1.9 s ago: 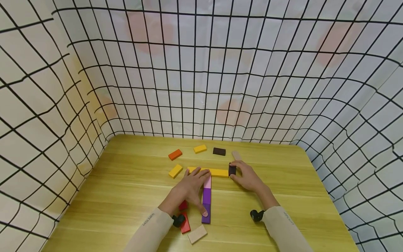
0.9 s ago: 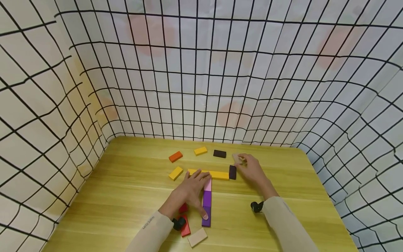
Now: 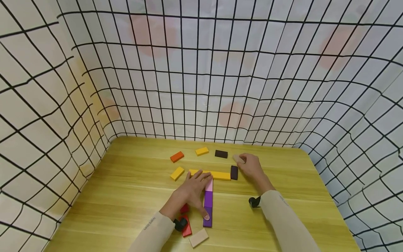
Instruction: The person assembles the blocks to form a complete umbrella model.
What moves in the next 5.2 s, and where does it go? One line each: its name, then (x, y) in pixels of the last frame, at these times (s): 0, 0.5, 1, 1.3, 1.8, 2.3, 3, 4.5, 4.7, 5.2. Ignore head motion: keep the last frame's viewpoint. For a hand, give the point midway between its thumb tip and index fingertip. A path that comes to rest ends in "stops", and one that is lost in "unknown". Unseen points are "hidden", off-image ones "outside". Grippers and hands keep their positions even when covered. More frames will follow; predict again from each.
beige wooden block: (238, 160) (232, 159) (228, 159) (228, 159) (227, 158) (226, 158) (226, 158) hidden hidden hidden
right hand: (241, 158) (234, 157) (230, 159) (230, 161) (227, 167) (228, 167) (228, 167) (217, 157) (218, 158) unknown

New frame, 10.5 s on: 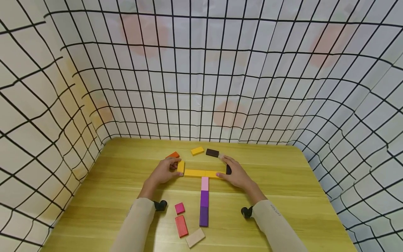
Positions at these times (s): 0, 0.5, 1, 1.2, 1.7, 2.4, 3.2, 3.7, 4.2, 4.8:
orange block: (173, 155) (173, 155) (173, 155) (173, 155) (173, 155) (172, 157) (173, 155) (180, 154) (186, 155) (188, 154)
left hand: (185, 167) (186, 167) (186, 167) (185, 167) (181, 161) (176, 157) (177, 156) (185, 155) (190, 156) (192, 156)

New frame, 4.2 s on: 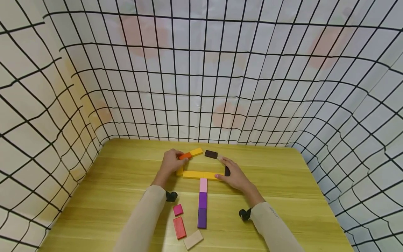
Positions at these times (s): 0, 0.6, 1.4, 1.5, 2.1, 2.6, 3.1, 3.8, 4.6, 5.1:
left hand: (189, 157) (190, 157) (190, 156) (190, 156) (190, 156) (192, 152) (205, 154) (205, 157) (205, 160) (210, 161)

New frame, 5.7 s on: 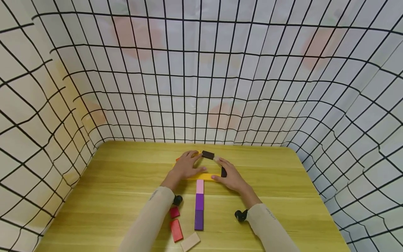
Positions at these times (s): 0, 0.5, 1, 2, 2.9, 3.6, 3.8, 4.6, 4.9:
left hand: (207, 161) (197, 165) (190, 169) (188, 170) (186, 185) (193, 207) (195, 214) (198, 239) (197, 238)

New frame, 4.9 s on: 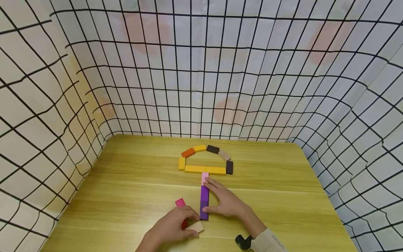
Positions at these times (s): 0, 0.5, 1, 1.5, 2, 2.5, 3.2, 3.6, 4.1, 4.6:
left hand: (202, 227) (201, 226) (203, 226) (203, 225) (203, 225) (203, 225) (187, 215) (187, 218) stops

